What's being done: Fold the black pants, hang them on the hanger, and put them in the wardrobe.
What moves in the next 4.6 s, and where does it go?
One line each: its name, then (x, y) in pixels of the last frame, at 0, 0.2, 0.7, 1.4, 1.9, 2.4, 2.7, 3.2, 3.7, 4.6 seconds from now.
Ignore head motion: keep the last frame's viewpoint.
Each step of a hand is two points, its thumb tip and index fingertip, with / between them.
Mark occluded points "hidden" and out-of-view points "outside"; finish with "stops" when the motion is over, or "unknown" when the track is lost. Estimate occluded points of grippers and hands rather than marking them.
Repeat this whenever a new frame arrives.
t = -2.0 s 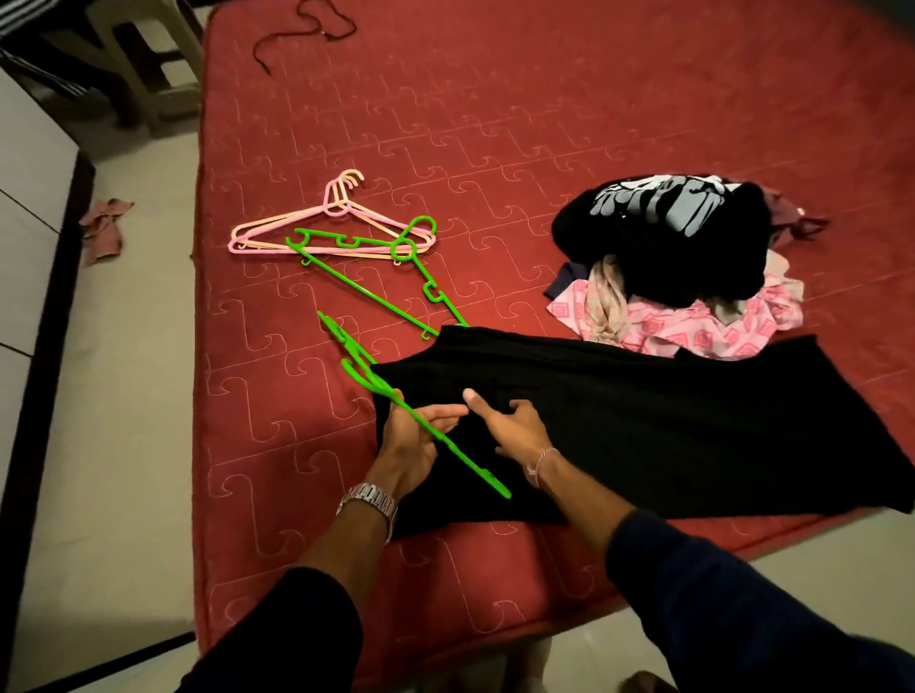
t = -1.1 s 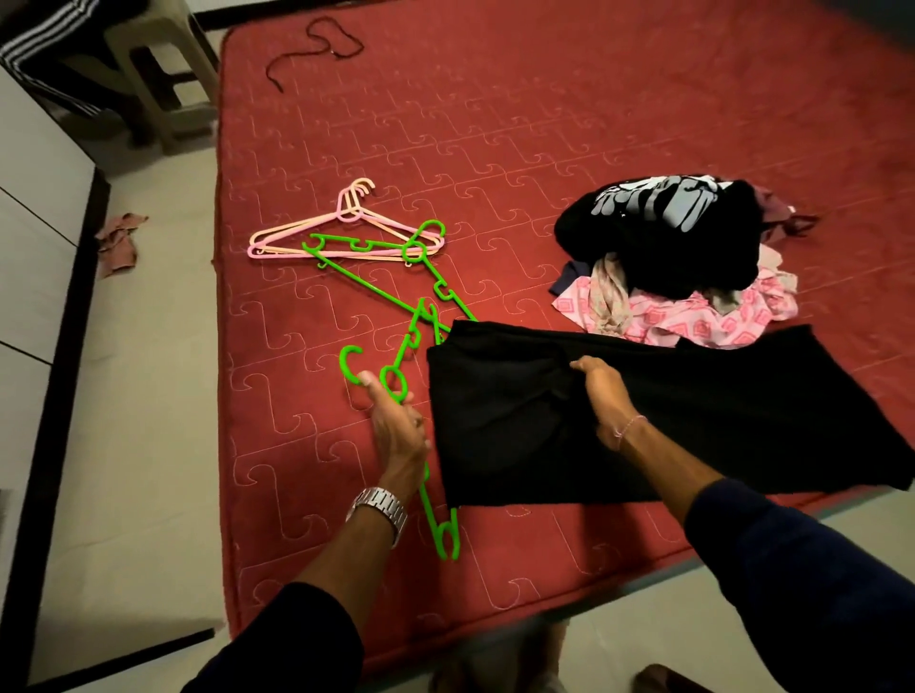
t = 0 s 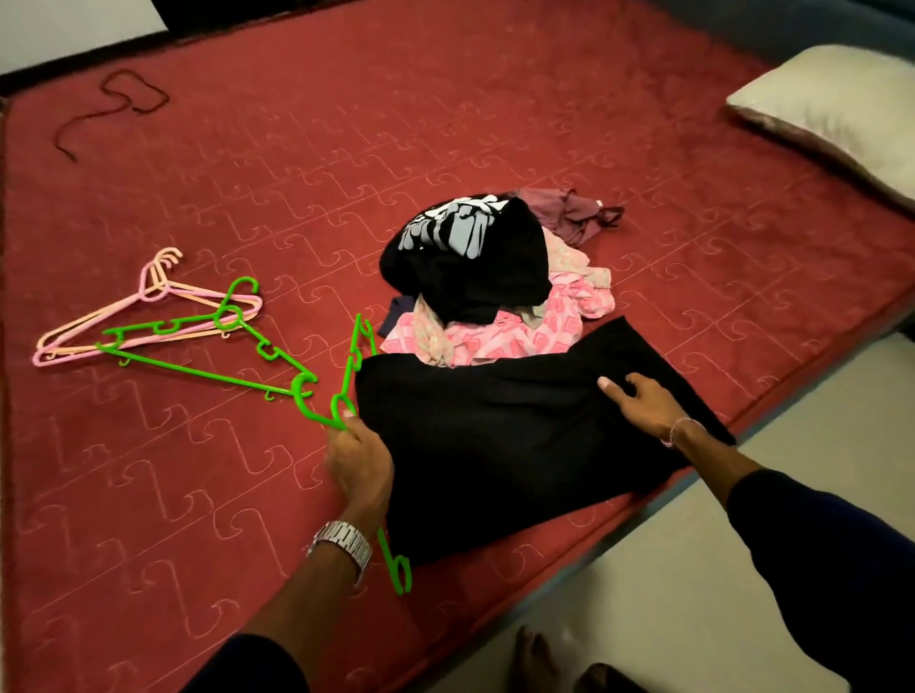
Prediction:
black pants: (529, 436) (529, 434) (538, 432) (547, 428) (570, 419) (378, 497) outside hidden hidden hidden
green plastic hanger: (365, 436) (373, 430) (402, 422) (405, 420) (392, 324) (197, 92) hidden hidden hidden hidden
left hand: (340, 409)/(356, 434) (360, 407)/(371, 427) (388, 399)/(398, 424) (391, 389)/(412, 424) (381, 289)/(396, 352) outside/(76, 133) unknown
right hand: (602, 379)/(627, 379) (577, 385)/(615, 382) (624, 369)/(642, 363) (635, 383)/(667, 359) (536, 246)/(545, 206) outside unknown

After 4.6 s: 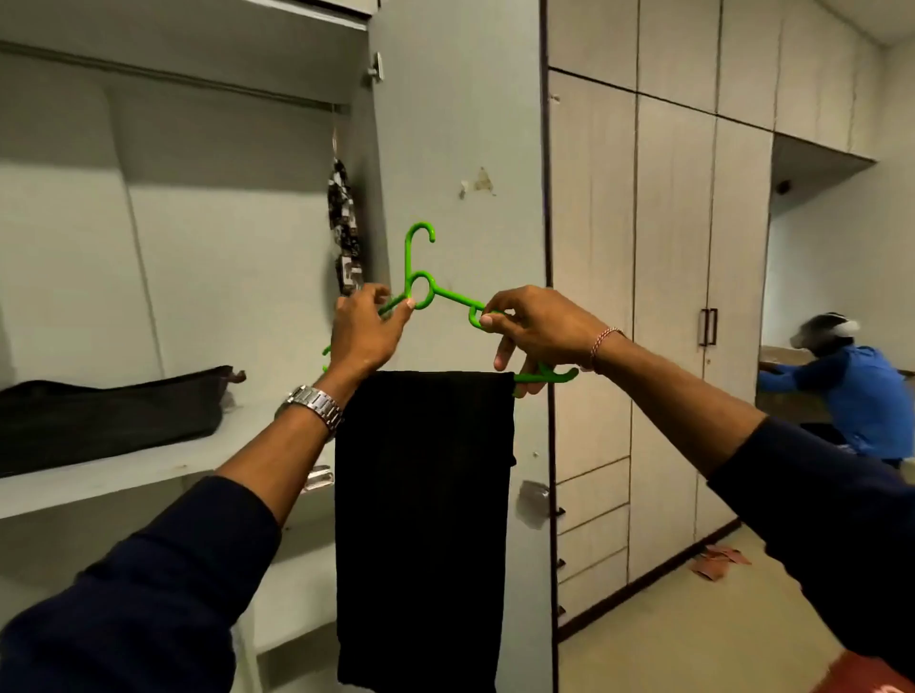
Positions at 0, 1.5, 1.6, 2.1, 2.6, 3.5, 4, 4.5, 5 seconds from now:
black pants: (425, 529) (297, 271) (296, 267) (284, 236) (291, 231) (302, 241) (296, 255) stops
green plastic hanger: (433, 314) (310, 168) (309, 167) (306, 149) (315, 137) (325, 154) (328, 152) (328, 152) hidden
left hand: (413, 299)/(389, 296) (308, 188)/(302, 168) (307, 185)/(302, 165) (305, 159)/(301, 147) (310, 158)/(306, 144) (321, 189)/(321, 171) (328, 227)/(326, 208) (365, 259)/(364, 236) (475, 312)/(483, 281)
right hand: (482, 319)/(484, 327) (316, 163)/(328, 161) (314, 164)/(325, 158) (313, 146)/(324, 138) (325, 130)/(337, 124) (344, 141)/(349, 136) (338, 212)/(337, 197) (379, 260)/(378, 241) (486, 326)/(496, 299)

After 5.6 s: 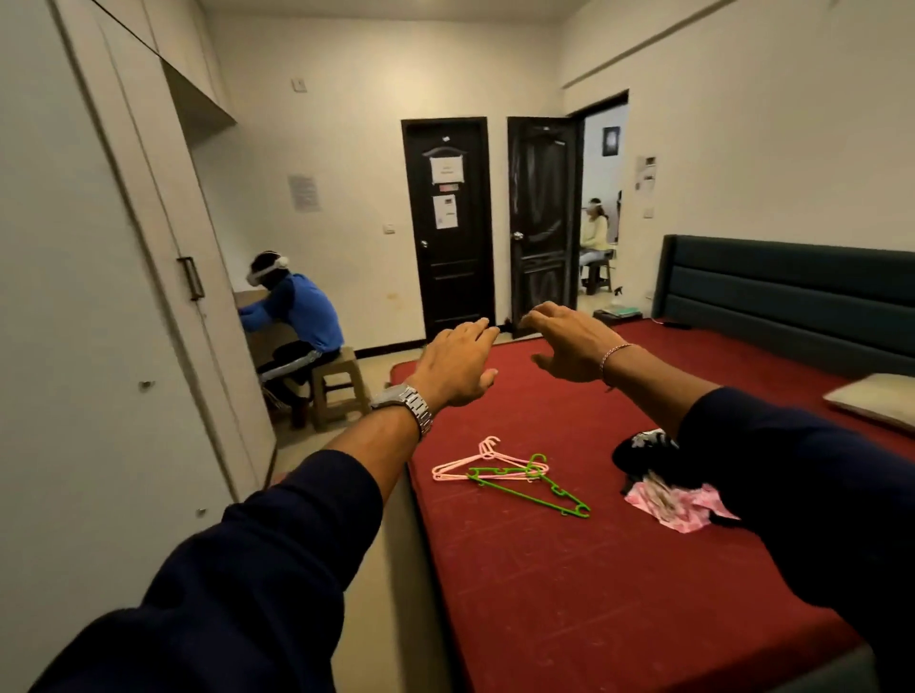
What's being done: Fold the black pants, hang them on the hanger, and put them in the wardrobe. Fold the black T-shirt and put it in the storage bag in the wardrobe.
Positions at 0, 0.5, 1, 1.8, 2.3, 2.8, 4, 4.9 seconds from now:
black T-shirt with white print: (650, 454) (650, 454) (650, 454) (672, 447) (670, 421) (652, 403) (676, 356) (639, 347)
grey-green garment: hidden hidden hidden hidden hidden (680, 419) (662, 434) (657, 535)
left hand: (497, 369)/(494, 321) (579, 391)/(578, 359) (625, 402)/(620, 381) (670, 446)/(658, 437) (689, 407)/(676, 401) (647, 350)/(647, 366) (652, 309)/(653, 317) (617, 270)/(626, 261)
right hand: (534, 362)/(522, 322) (611, 386)/(603, 360) (664, 405)/(661, 394) (691, 441)/(694, 436) (680, 379)/(679, 387) (678, 377)/(680, 384) (705, 323)/(687, 328) (681, 315)/(685, 322)

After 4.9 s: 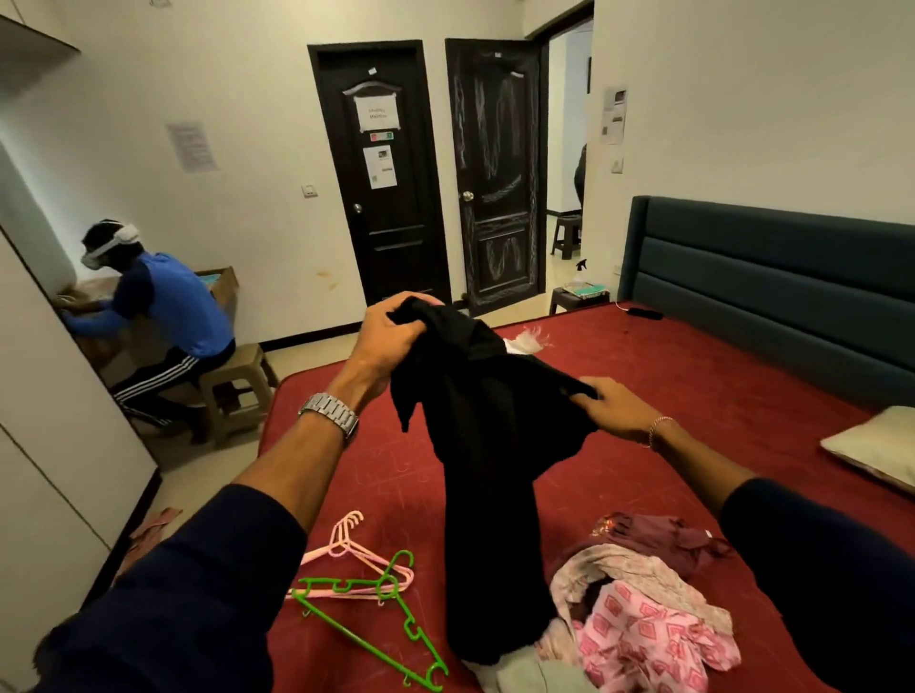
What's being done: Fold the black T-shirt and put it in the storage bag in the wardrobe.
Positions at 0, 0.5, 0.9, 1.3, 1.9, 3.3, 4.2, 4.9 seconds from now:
green plastic hanger: (379, 614) (379, 614) (379, 614) hidden hidden (331, 582) (350, 591) (350, 591)
bunch of pink and peach hangers: (347, 564) (347, 564) (347, 564) (347, 564) (347, 564) (317, 573) (331, 573) (331, 573)
black T-shirt with white print: (490, 457) (417, 481) (307, 559) outside outside outside outside outside
grey-green garment: (536, 672) (536, 672) (536, 672) (536, 672) (536, 672) (536, 672) (536, 672) outside
left hand: (428, 326)/(439, 310) (251, 363)/(264, 364) (132, 428)/(154, 416) outside (146, 653)/(121, 664) outside/(323, 621) outside/(382, 660) outside/(460, 680)
right hand: (569, 397)/(575, 412) (494, 358)/(494, 358) (448, 360)/(441, 367) (349, 443)/(427, 463) (358, 571)/(398, 586) (363, 561)/(363, 557) (470, 653)/(468, 639) (564, 639)/(549, 620)

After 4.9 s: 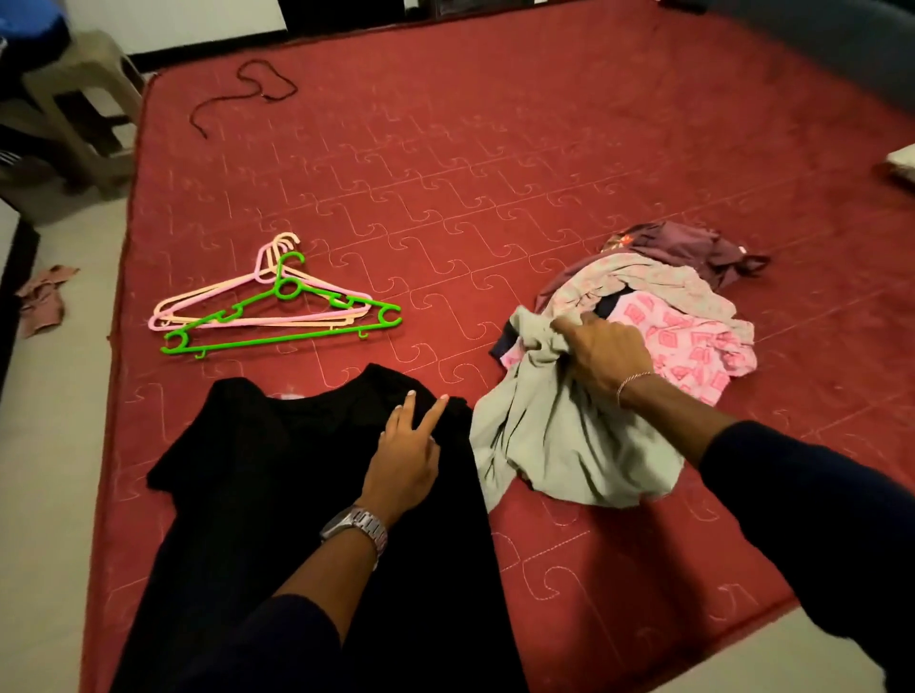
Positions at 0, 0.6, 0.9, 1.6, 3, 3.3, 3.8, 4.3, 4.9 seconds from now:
black T-shirt with white print: (322, 536) (328, 509) (350, 505) (367, 491) (367, 466) (350, 475) (363, 495) (363, 525) (343, 482)
grey-green garment: (572, 421) (595, 346) stops
left hand: (432, 439)/(443, 391) (454, 405)/(452, 396) (428, 385)/(444, 347) (385, 364)/(372, 330) (448, 401)/(452, 383) (473, 461)/(495, 449) (513, 484)/(524, 477) (397, 447)/(393, 427) (238, 432)/(211, 424)
right hand: (579, 343)/(560, 326) (488, 394)/(501, 375) (442, 395)/(462, 389) (418, 371)/(416, 334) (466, 405)/(475, 394) (478, 510)/(508, 504) (566, 577)/(584, 580) (467, 496)/(475, 478) (226, 383)/(235, 354)

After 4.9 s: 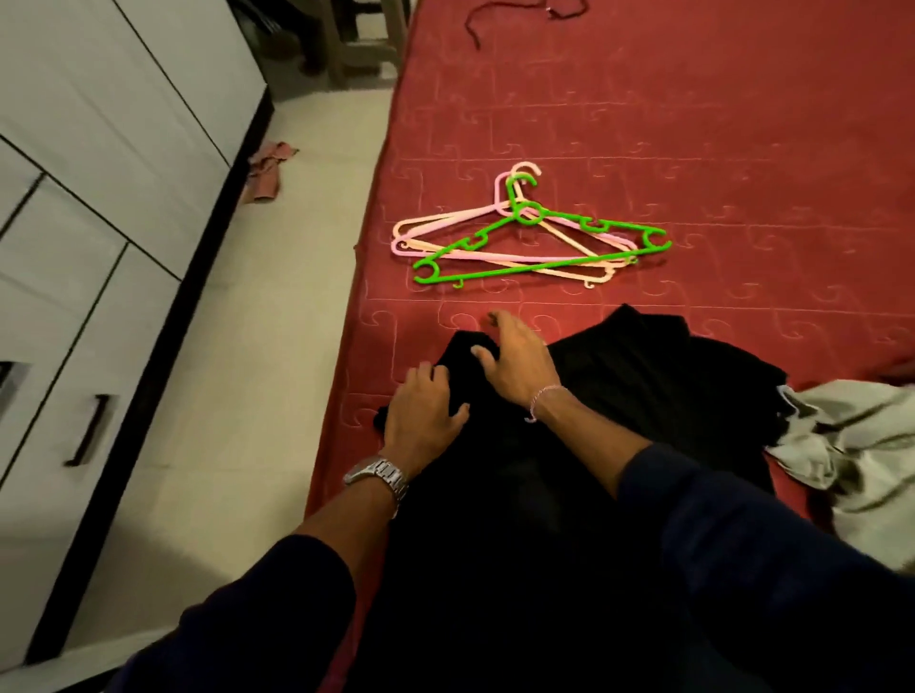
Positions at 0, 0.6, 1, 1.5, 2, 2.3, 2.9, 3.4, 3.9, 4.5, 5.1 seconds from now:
black T-shirt with white print: (572, 514) (558, 476) (566, 476) (572, 501) (587, 568) (593, 613) (560, 634) (566, 596) (572, 622) (586, 608) (603, 611)
left hand: (468, 405)/(443, 385) (369, 335)/(372, 338) (392, 348)/(375, 367) (340, 355)/(317, 363) (392, 546)/(373, 573) (379, 682)/outside outside outside outside outside outside
right hand: (476, 350)/(489, 320) (441, 316)/(440, 312) (433, 323)/(450, 300) (414, 404)/(418, 364) outside/(389, 652) outside outside outside outside outside outside

